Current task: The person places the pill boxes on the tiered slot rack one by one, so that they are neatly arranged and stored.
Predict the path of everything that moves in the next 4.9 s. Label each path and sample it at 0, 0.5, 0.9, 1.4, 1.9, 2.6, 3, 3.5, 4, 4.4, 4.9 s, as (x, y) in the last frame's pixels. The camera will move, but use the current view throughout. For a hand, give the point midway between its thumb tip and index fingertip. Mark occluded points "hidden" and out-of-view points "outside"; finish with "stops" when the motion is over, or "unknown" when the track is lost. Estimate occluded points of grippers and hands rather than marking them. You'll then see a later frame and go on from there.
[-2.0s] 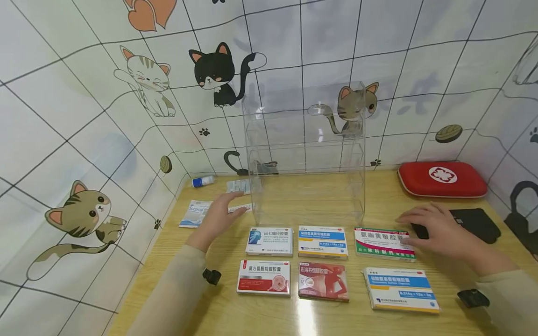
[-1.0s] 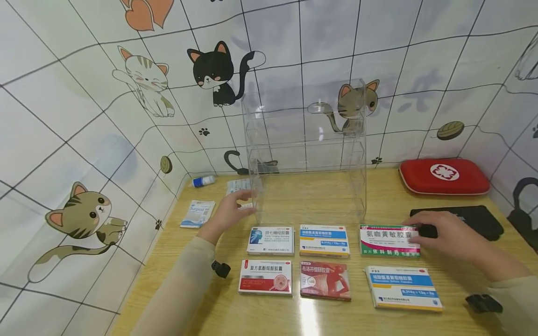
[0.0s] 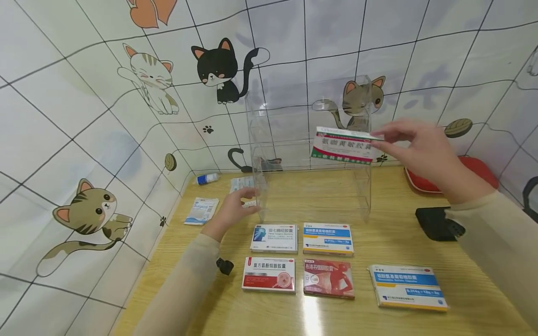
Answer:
white, green and magenta pill box: (345, 146) (297, 86) (278, 87) (276, 97) stops
large white, blue and yellow pill box: (408, 287) (408, 287) (408, 287) (408, 287) (408, 287) (408, 287) (408, 287) (408, 283) (395, 228) (363, 147) (341, 74)
right hand: (376, 140) (324, 79) (301, 80) (306, 95) (346, 174) (410, 262) (421, 275) (425, 273) (422, 220) (391, 138) (371, 60)

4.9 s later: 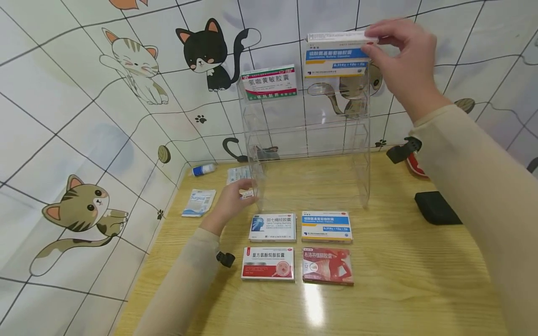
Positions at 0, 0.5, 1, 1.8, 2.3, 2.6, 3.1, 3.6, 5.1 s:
large white, blue and yellow pill box: (338, 55) (332, 42) (333, 71) stops
small white, blue and yellow pill box: (326, 226) (326, 226) (326, 226) (326, 226) (326, 226) (326, 225) (327, 225) (324, 198) (275, 111)
right hand: (370, 38) (359, 25) (357, 53) (351, 176) (349, 219) (348, 221) (348, 222) (350, 193) (297, 102)

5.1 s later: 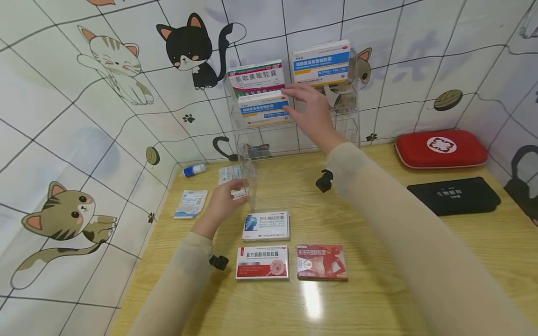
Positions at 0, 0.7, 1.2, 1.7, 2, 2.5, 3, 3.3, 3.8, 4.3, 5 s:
red pill box: (322, 262) (322, 262) (322, 262) (322, 262) (324, 260) (322, 262) (321, 263) (324, 254) (326, 136) (323, 81) (322, 101)
right hand: (285, 98) (312, 183) (338, 244) (341, 259) (342, 256) (341, 254) (338, 259) (344, 244) (353, 129) (350, 68) (341, 90)

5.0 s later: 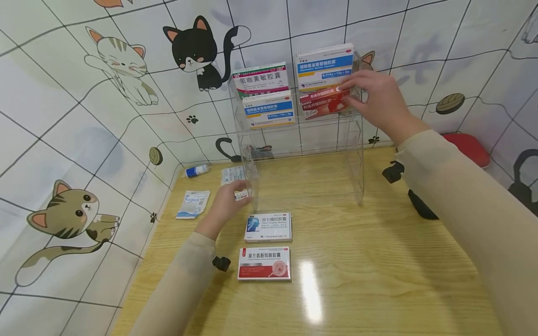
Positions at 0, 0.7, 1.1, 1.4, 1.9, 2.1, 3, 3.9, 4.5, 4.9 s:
white pill box with blue head picture: (268, 227) (268, 227) (268, 227) (268, 226) (274, 228) (279, 225) (283, 133) (272, 143) stops
right hand: (345, 93) (304, 193) (291, 221) (288, 223) (297, 222) (302, 218) (311, 127) (295, 147) (289, 240) (288, 260)

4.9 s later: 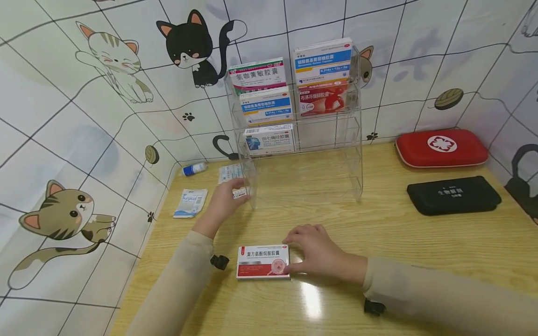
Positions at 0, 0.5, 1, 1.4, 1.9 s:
white and red pill box: (263, 261) (271, 256) (298, 193) (325, 125) (325, 119)
right hand: (287, 259) (294, 248) (327, 188) (359, 121) (358, 113)

